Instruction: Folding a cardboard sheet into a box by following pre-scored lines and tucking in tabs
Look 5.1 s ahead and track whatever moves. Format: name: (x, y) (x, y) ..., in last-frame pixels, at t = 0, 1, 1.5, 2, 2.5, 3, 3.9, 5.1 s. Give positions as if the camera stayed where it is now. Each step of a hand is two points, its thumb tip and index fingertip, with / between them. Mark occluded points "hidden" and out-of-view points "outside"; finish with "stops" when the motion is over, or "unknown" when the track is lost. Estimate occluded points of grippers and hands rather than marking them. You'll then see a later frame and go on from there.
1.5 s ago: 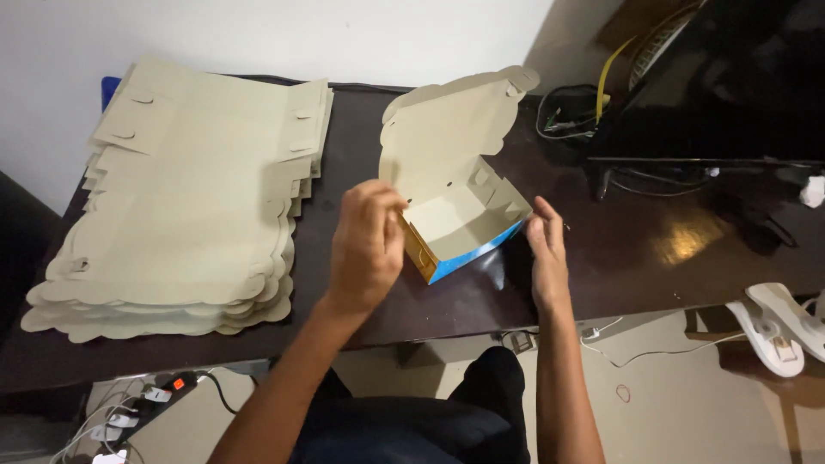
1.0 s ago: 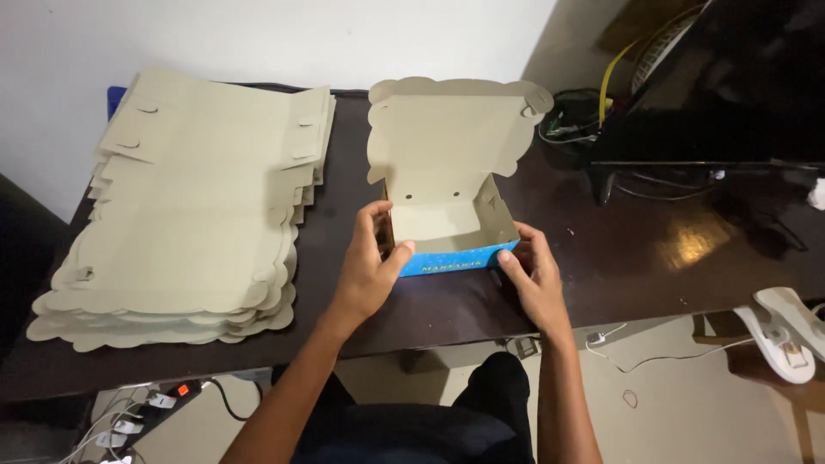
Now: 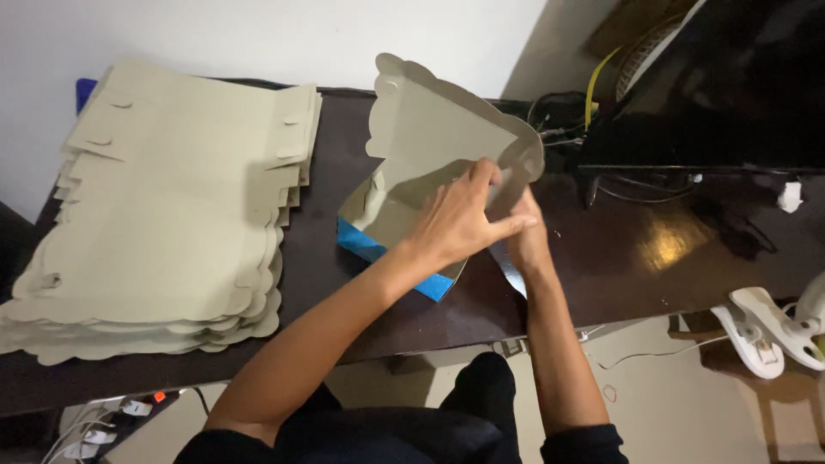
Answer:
blue and yellow cardboard martabak box: (432, 174) (410, 190) (404, 181) (400, 178) (401, 180) (404, 180) (402, 182) (398, 187)
left hand: (526, 218)/(498, 181) (510, 202)/(487, 177) (507, 181)/(495, 177) (486, 184)/(490, 175) (479, 184)/(486, 178) (480, 184)/(488, 177) (475, 181)/(484, 176) (483, 187)/(484, 183)
right hand: (512, 176)/(512, 150) (467, 229)/(469, 229) (455, 233)/(490, 192) (487, 199)/(499, 191) (506, 190)/(508, 187) (494, 182)/(507, 185) (486, 187)/(500, 187) (486, 195)/(510, 171)

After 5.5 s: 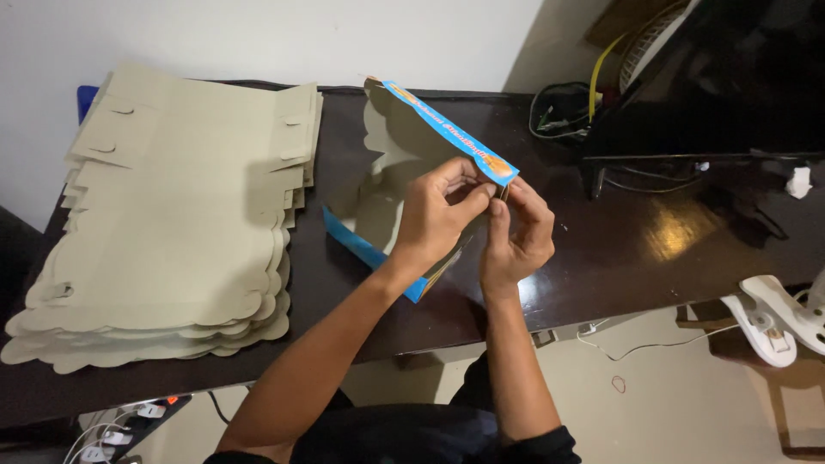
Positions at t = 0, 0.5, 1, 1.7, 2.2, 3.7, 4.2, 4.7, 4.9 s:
blue and yellow cardboard martabak box: (410, 184) (413, 180) (416, 177) (415, 176) (437, 208) (450, 195) (460, 192) (455, 196) (447, 183)
left hand: (495, 189)/(495, 184) (486, 185)/(493, 184) (504, 186)/(491, 185) (499, 180)/(493, 180) (325, 117)/(336, 100) (412, 142)/(396, 140) (413, 154)/(406, 142) (440, 195)/(450, 135) (448, 210)/(463, 143)
right hand: (496, 196)/(515, 186) (490, 207)/(505, 186) (490, 215)/(508, 186) (471, 212)/(509, 179) (514, 198)/(530, 178) (509, 163)/(529, 139) (390, 232)/(405, 230) (408, 245)/(424, 241) (443, 244)/(449, 239)

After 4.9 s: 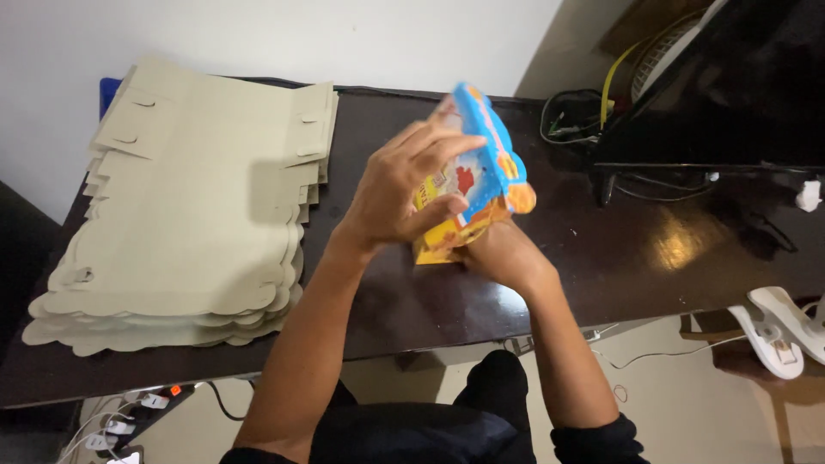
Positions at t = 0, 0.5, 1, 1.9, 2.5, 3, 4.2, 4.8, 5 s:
blue and yellow cardboard martabak box: (462, 183) (424, 191) (403, 181) (406, 166) (388, 170) stops
left hand: (465, 209)/(481, 143) (492, 211)/(500, 153) (489, 177)/(474, 135) (501, 129)/(477, 137) (488, 134)/(467, 144) (477, 154)/(475, 132) (470, 156)/(468, 156) stops
right hand: (453, 245)/(459, 240) (480, 252)/(466, 237) (492, 214)/(481, 178) (480, 171)/(494, 176) (476, 183)/(483, 185) (457, 190)/(465, 184) (463, 202)/(471, 196) (474, 191)/(480, 194) (477, 191)/(481, 195)

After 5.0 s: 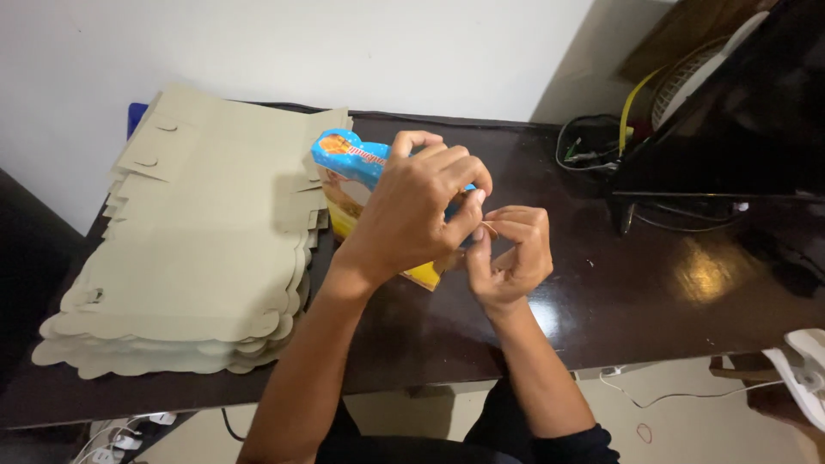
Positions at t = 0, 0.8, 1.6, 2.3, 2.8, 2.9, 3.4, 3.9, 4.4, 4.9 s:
blue and yellow cardboard martabak box: (394, 206) (387, 212) (382, 215) (383, 212) (387, 214) (387, 213) (392, 216) (408, 232) (427, 221) (427, 221)
left hand: (476, 193)/(474, 198) (471, 205)/(465, 215) (456, 236)/(470, 223) (455, 245)/(482, 213) (469, 248)/(479, 196) (469, 245)/(472, 202) (472, 246)/(482, 208) (479, 220)/(468, 160) (369, 131)/(393, 139) (393, 170)/(379, 181)
right hand: (485, 227)/(489, 231) (482, 228)/(487, 232) (473, 230)/(483, 237) (470, 231)/(484, 218) (483, 228)/(469, 203) (480, 229)/(459, 179) (471, 222)/(460, 204) (490, 211)/(485, 212) (514, 183)/(523, 171) (498, 180)/(507, 167)

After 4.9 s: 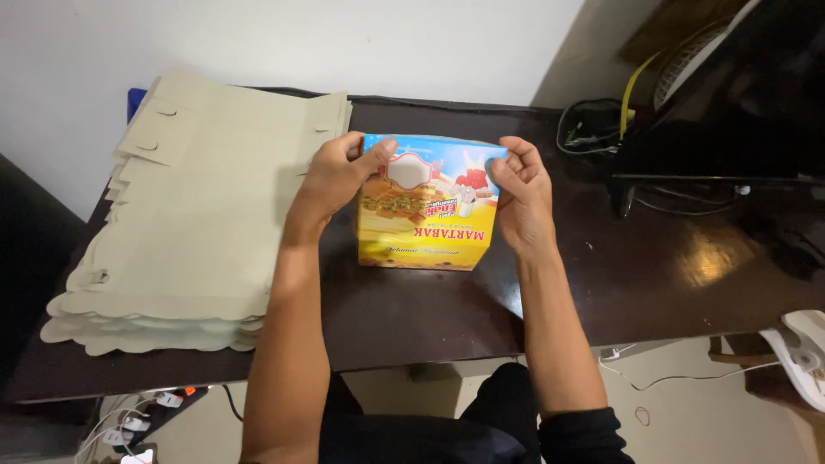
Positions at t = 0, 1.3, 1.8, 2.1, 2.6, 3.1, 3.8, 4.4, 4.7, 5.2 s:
right hand: (498, 160)/(507, 148) (485, 162)/(489, 161) (485, 162)/(488, 160) (485, 161)/(487, 159) (485, 162)/(486, 160) (483, 160)/(486, 162) (477, 161)/(479, 165) (477, 163)/(479, 167) (476, 169)/(479, 171) (466, 180)/(466, 176)

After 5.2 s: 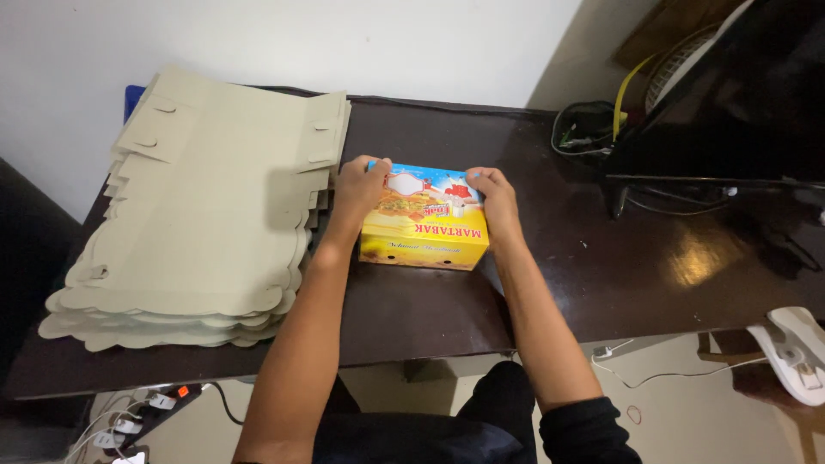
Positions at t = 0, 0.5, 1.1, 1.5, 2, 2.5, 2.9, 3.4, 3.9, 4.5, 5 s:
blue and yellow cardboard martabak box: (424, 214) (424, 214) (431, 185) (431, 197) (433, 198) (433, 198) (434, 195) (444, 161) (447, 149) (455, 133) (458, 126)
left hand: (394, 163)/(387, 169) (388, 170)/(383, 178) (392, 140)/(349, 133) (417, 150)/(376, 141) (423, 168)/(378, 142) (463, 279)/(468, 176) (434, 260)/(480, 183) (402, 211)/(409, 133) (437, 171)/(397, 137) (438, 148)/(399, 124) (422, 133)/(408, 130)
right hand: (465, 177)/(465, 174) (467, 176)/(455, 173) (490, 171)/(494, 180) (482, 162)/(482, 142) (452, 179)/(453, 148) (475, 162)/(474, 139) (465, 168)/(465, 139) (498, 163)/(518, 151) (490, 167)/(506, 158) (490, 158)/(509, 150) (488, 144)/(513, 137)

